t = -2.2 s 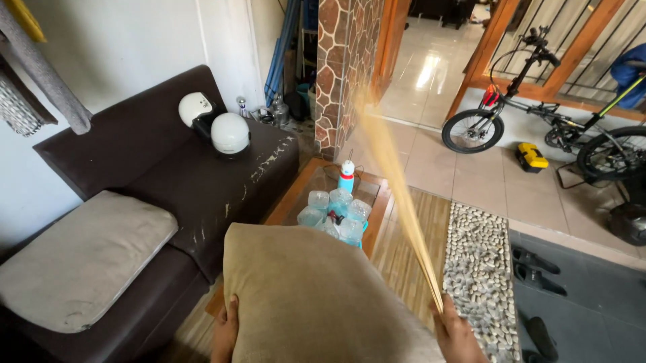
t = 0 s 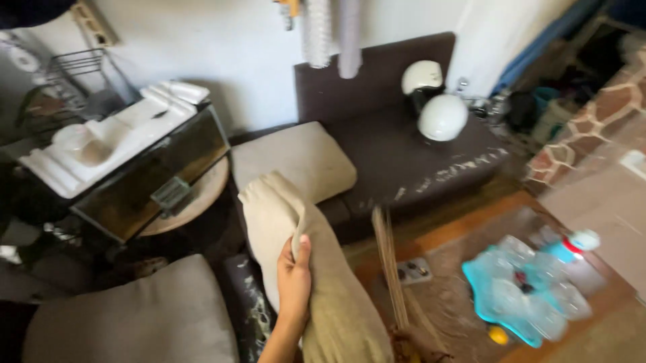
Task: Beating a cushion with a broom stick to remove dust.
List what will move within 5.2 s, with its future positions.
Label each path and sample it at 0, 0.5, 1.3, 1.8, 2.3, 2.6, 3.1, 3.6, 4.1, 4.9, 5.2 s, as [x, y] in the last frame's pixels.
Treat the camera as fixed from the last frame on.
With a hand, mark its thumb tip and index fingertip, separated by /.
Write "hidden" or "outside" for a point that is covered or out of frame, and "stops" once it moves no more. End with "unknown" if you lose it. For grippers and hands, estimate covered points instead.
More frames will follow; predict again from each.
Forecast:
stick broom with yellow handle: [394, 287] [403, 245] [415, 196] [417, 120] [391, 136] [334, 152] [273, 184] [224, 243] [192, 279] [170, 325] [169, 352]
beige square cushion: [318, 277] [307, 190] [304, 212] [321, 178] [317, 144] stops
left hand: [304, 238]/[312, 230] [268, 145]/[285, 141] [217, 159]/[219, 166] [232, 152]/[234, 159] [249, 198]/[240, 196] [254, 203]/[246, 198] [219, 257]/[209, 251] outside/[148, 357] outside outside outside

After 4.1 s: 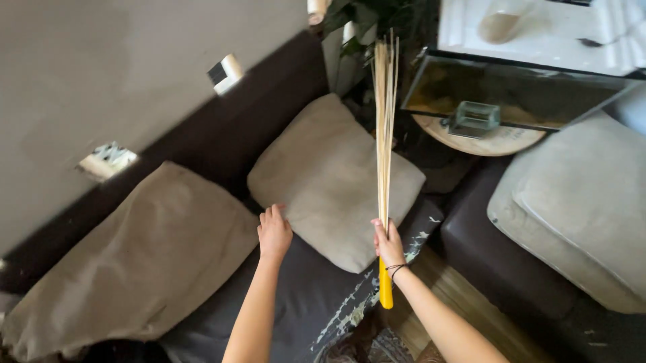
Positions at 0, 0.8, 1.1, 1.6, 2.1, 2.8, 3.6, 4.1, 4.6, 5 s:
stick broom with yellow handle: [384, 176] [346, 187] [330, 203] [339, 212] [392, 228] outside outside outside outside outside
tan cushion with loose cover: [136, 262] [136, 262] [141, 268] [152, 289] [220, 258] outside outside outside outside outside
left hand: [287, 222]/[281, 206] [179, 226]/[153, 198] [199, 217]/[160, 192] [220, 253]/[206, 243] [224, 255]/[217, 249] [500, 314]/[476, 335] outside outside outside outside
right hand: [376, 220]/[372, 224] [356, 237]/[352, 238] [345, 252]/[341, 253] [355, 273]/[351, 273] [405, 311]/[398, 308] outside outside outside outside outside

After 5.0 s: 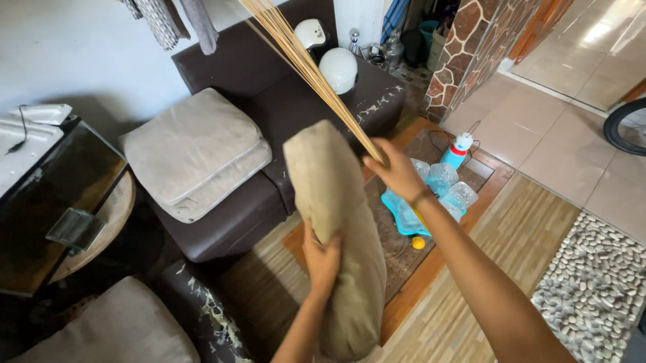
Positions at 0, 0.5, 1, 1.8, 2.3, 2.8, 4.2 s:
stick broom with yellow handle: [331, 101] [520, 138] [449, 115] [397, 197] [403, 159] [443, 195] [424, 209]
tan cushion with loose cover: [343, 237] [349, 208] [360, 208] [352, 217] [352, 219] [349, 224] [346, 224]
left hand: [339, 237]/[319, 212] [328, 171]/[306, 156] [329, 171]/[303, 163] [331, 192]/[312, 185] [330, 195]/[311, 188] [325, 199]/[311, 191] [319, 203]/[309, 198]
right hand: [365, 160]/[369, 148] [488, 200]/[480, 199] [468, 199]/[478, 178] [430, 237]/[423, 216] [433, 219]/[429, 207] [469, 227]/[470, 214] [459, 247]/[454, 229]

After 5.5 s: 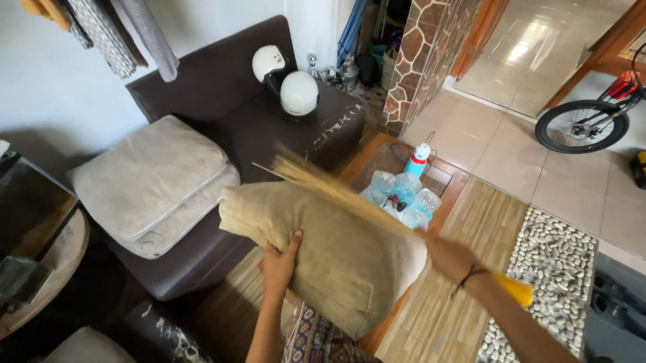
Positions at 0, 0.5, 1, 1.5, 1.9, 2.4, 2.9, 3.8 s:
stick broom with yellow handle: [384, 219] [358, 231] [357, 225] [380, 216] [375, 144] [388, 167] [405, 206] [306, 214]
tan cushion with loose cover: [331, 252] [328, 256] [326, 254] [325, 254] [324, 253] [325, 254] [319, 247] [316, 239]
left hand: [299, 234]/[283, 235] [299, 235]/[287, 234] [299, 234]/[284, 233] [287, 243]/[277, 244] [286, 244]/[278, 244] [286, 243]/[280, 243] [288, 245]/[268, 248] [255, 247]/[232, 246]
right hand: [437, 257]/[417, 232] [417, 274]/[400, 245] [405, 264]/[390, 236] [421, 242]/[409, 225] [409, 198]/[414, 181] [418, 203]/[423, 198] [425, 232]/[429, 226] [321, 261]/[342, 254]

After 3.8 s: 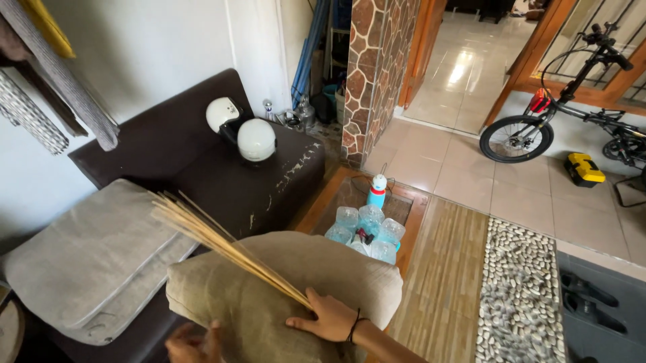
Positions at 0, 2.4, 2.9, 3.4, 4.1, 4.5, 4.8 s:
stick broom with yellow handle: [268, 274] [268, 274] [306, 249] [331, 217] [372, 265] [365, 226] [357, 198]
tan cushion with loose cover: [283, 297] [277, 296] [284, 285] [286, 292] stops
right hand: [288, 324]/[311, 310] [289, 322]/[311, 308] [321, 300]/[324, 303] [371, 259]/[370, 240] [392, 274]/[388, 264] [394, 247]/[391, 230] [389, 241]/[388, 232]

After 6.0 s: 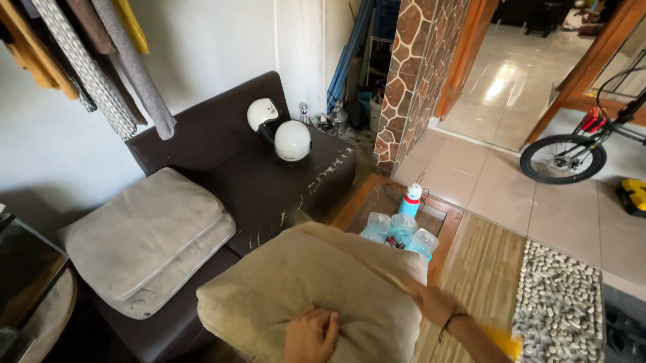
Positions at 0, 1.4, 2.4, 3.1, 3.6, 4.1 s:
stick broom with yellow handle: [389, 274] [349, 240] [328, 236] [325, 211] [319, 215] [320, 207]
tan cushion with loose cover: [318, 294] [310, 304] [308, 300] [308, 305] stops
left hand: [336, 316]/[334, 323] [322, 293]/[329, 304] [351, 321]/[335, 323] [339, 318]/[327, 318] stops
right hand: [416, 287]/[413, 271] [362, 264]/[343, 271] [341, 278]/[332, 279] [329, 253]/[325, 250] [326, 260]/[322, 261] [328, 240]/[330, 245]

